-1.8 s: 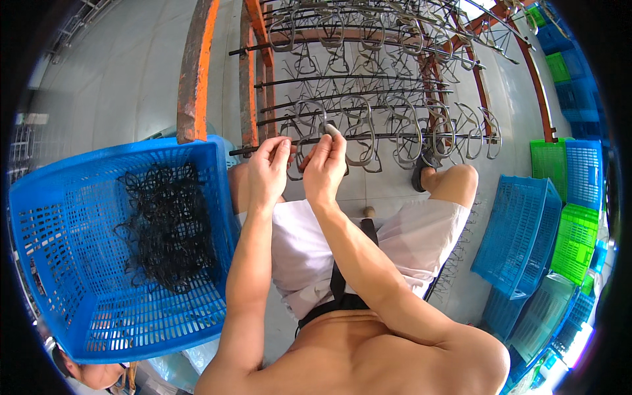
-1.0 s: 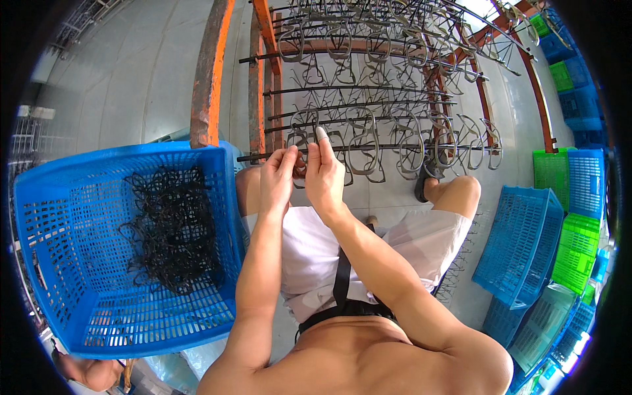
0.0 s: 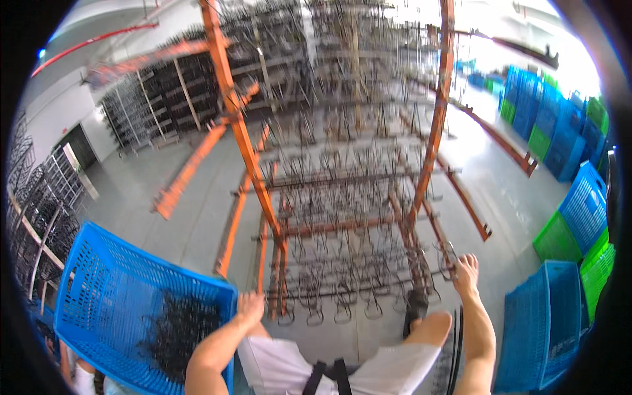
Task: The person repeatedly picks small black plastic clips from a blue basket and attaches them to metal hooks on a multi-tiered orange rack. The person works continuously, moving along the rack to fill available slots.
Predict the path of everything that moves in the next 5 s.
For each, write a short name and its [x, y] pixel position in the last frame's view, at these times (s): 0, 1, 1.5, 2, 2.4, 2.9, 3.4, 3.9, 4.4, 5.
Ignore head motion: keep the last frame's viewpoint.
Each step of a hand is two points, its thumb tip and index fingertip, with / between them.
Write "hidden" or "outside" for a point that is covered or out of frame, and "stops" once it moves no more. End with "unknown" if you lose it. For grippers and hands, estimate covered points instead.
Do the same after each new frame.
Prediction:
black hooked rod loaded with eyeglass frames: [355, 288] hidden outside hidden hidden hidden hidden hidden hidden hidden
black rod with wire hooks: [350, 285] [350, 285] [350, 285] [350, 285] [350, 285] [355, 287] [353, 288] [356, 293] [381, 287] [355, 290]
dark plastic eyeglass frame: [282, 298] outside hidden hidden hidden hidden hidden hidden hidden hidden

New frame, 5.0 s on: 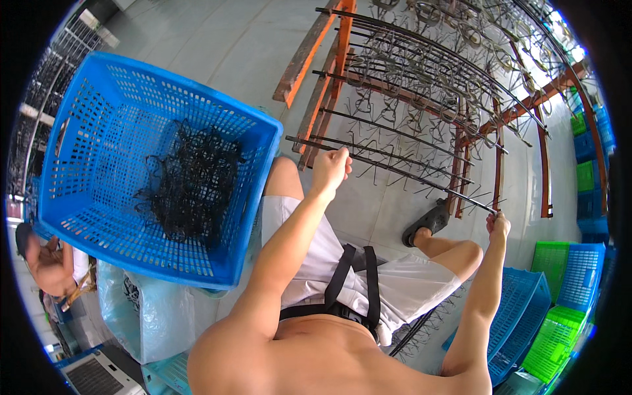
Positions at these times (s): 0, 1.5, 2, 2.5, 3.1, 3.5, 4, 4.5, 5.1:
dark plastic eyeglass frame: hidden [263, 201] [407, 250] [449, 254] [497, 210] [496, 206] stops
dark plastic eyeglass frame: hidden hidden hidden hidden [409, 266] [412, 255] [412, 245] [430, 234] [461, 241]
dark plastic eyeglass frame: hidden hidden hidden hidden [410, 248] [412, 237] [411, 227] [426, 218] [457, 227]
left hand: [347, 152]/[349, 164] [249, 197]/[255, 195] [378, 229]/[373, 239] [424, 254]/[412, 259] [403, 253]/[399, 254] [399, 235]/[402, 239] [398, 229]/[399, 237] [412, 227]/[416, 235] [445, 235]/[446, 235]
right hand: [500, 211]/[494, 214] [286, 191]/[287, 181] [426, 242]/[424, 240] [463, 243]/[450, 244] [500, 223]/[497, 218] [499, 217]/[496, 213] [499, 214]/[496, 209] [497, 207]/[496, 203] [474, 246]/[497, 228]

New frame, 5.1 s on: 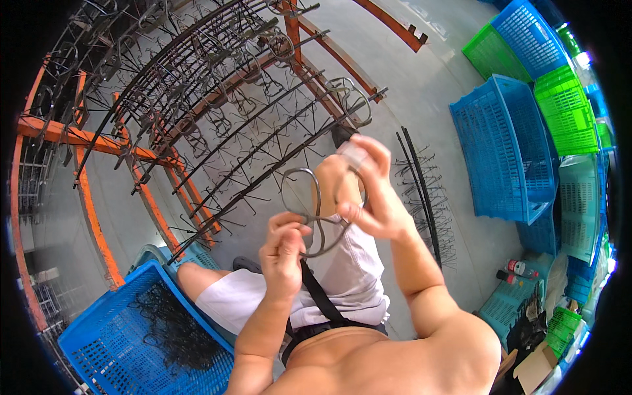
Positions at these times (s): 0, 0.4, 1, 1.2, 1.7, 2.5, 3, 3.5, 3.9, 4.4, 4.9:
dark plastic eyeglass frame: [326, 205] [281, 163] [326, 117] [325, 118] [309, 119] [323, 120] stops
dark plastic eyeglass frame: [301, 205] [293, 202] [284, 228] [282, 238] [274, 222] [293, 145] [284, 142] [275, 148] [291, 137] [300, 138] hidden
left hand: [292, 233]/[300, 224] [295, 214]/[303, 202] [283, 236]/[265, 230] [272, 237]/[263, 233] [268, 229]/[269, 224] [258, 187]/[258, 179] [268, 175]/[264, 163] [206, 257]/[201, 247] [196, 306]/[191, 307] [186, 289]/[189, 289] [163, 328]/[166, 323]
right hand: [337, 204]/[346, 153] [307, 193]/[308, 168] [337, 112]/[335, 105] [337, 110]/[331, 105] [317, 113]/[314, 111] [305, 147]/[306, 138] [299, 135]/[291, 137] [284, 147]/[286, 138] [295, 130]/[292, 138] [301, 135]/[319, 116] [222, 276]/[215, 264]

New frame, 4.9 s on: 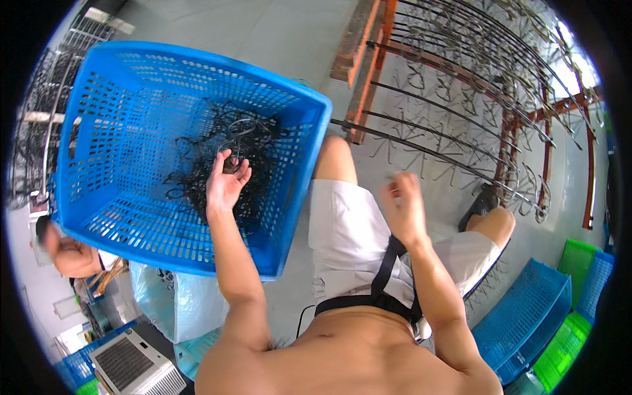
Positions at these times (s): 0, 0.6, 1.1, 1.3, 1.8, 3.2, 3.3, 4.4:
dark plastic eyeglass frame: [237, 143] [380, 134] [485, 166] [482, 159] [477, 156] [482, 163] stops
dark plastic eyeglass frame: hidden [287, 148] [377, 166] [384, 176] [397, 181] [442, 167] [440, 163] [449, 146]
dark plastic eyeglass frame: hidden hidden [373, 168] [380, 177] [393, 183] [409, 189] [408, 186] [361, 184]
left hand: [223, 156]/[230, 155] [299, 189]/[294, 173] [342, 189]/[359, 193] [356, 197]/[372, 194] [378, 217]/[383, 204] [415, 220]/[418, 209] [416, 220]/[420, 209] [340, 198]/[347, 206]
right hand: [384, 191]/[389, 177] [393, 162]/[393, 148] [491, 172]/[482, 170] [490, 165]/[481, 164] [485, 164]/[479, 156] [451, 191]/[458, 181] [438, 194]/[440, 181] [458, 154]/[449, 150]

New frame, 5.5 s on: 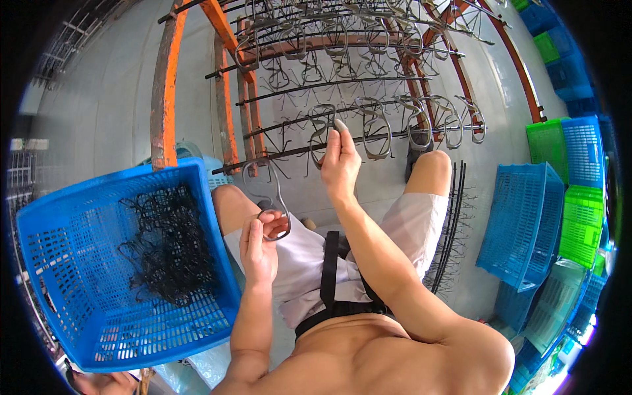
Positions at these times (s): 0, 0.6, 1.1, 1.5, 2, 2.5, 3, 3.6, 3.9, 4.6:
dark plastic eyeglass frame: [269, 197] [285, 194] [280, 147] [281, 139] [282, 139] [273, 143] stops
left hand: [254, 220]/[270, 219] [269, 215]/[284, 212] [261, 181]/[274, 176] [263, 151]/[265, 149] [260, 154]/[267, 151] [254, 153]/[269, 153] [263, 150]/[269, 155] [255, 151]/[261, 158] [263, 149]/[269, 156] [259, 121]/[260, 127]
right hand: [333, 133]/[334, 125] [331, 129]/[332, 121] [298, 161]/[299, 145] [294, 144]/[293, 134] [291, 141]/[293, 130] [283, 143]/[284, 133] [282, 146]/[287, 132] [276, 145]/[280, 130] [284, 144]/[288, 131] [279, 146]/[285, 131]

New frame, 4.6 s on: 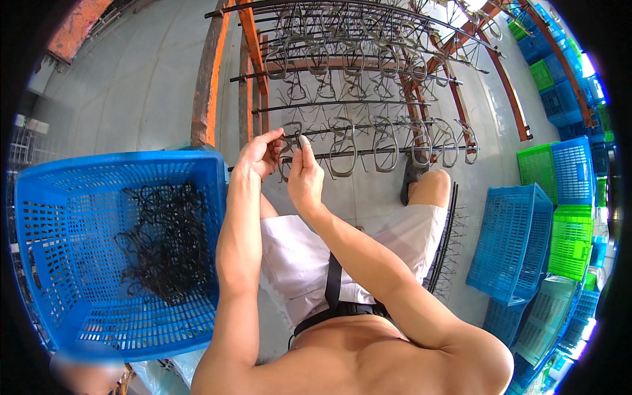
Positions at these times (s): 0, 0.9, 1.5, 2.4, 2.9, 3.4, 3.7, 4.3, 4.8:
black rod with wire hooks: [357, 152] [357, 152] [349, 152] [363, 152] [363, 151] [337, 152] [343, 152] stops
dark plastic eyeglass frame: [468, 141] [468, 141] [470, 157] hidden hidden hidden hidden hidden hidden
dark plastic eyeglass frame: [444, 142] [444, 142] [448, 160] [413, 160] [398, 160] hidden hidden hidden hidden
dark plastic eyeglass frame: [419, 143] [419, 143] [424, 161] [397, 162] [384, 162] [392, 161] [422, 159] hidden hidden
dark plastic eyeglass frame: [385, 144] [385, 144] [390, 164] [370, 163] [361, 162] [365, 163] [403, 159] hidden hidden
dark plastic eyeglass frame: [342, 147] [342, 147] [349, 168] [339, 166] [334, 164] [336, 166] [378, 163] hidden hidden
dark plastic eyeglass frame: [291, 150] [305, 148] [306, 173] [299, 170] [295, 168] [295, 170] hidden hidden hidden
dark plastic eyeglass frame: hidden hidden hidden hidden [167, 216] [200, 204] [355, 186] [464, 146] [455, 141]
dark plastic eyeglass frame: hidden hidden hidden hidden hidden hidden [374, 209] [424, 194] [411, 187]
left hand: [278, 128]/[279, 134] [222, 175]/[226, 176] [192, 194]/[199, 194] [200, 212]/[201, 214] [154, 227]/[163, 228] [191, 228]/[196, 225] [360, 227]/[356, 222] [401, 177]/[408, 206] [389, 172]/[389, 180]
right hand: [297, 151]/[303, 138] [317, 141]/[314, 152] [314, 193]/[314, 193] [345, 225]/[342, 215] [431, 154]/[436, 138] [440, 153]/[446, 138] [456, 189]/[463, 174] [477, 153]/[471, 151] [468, 143]/[462, 138]

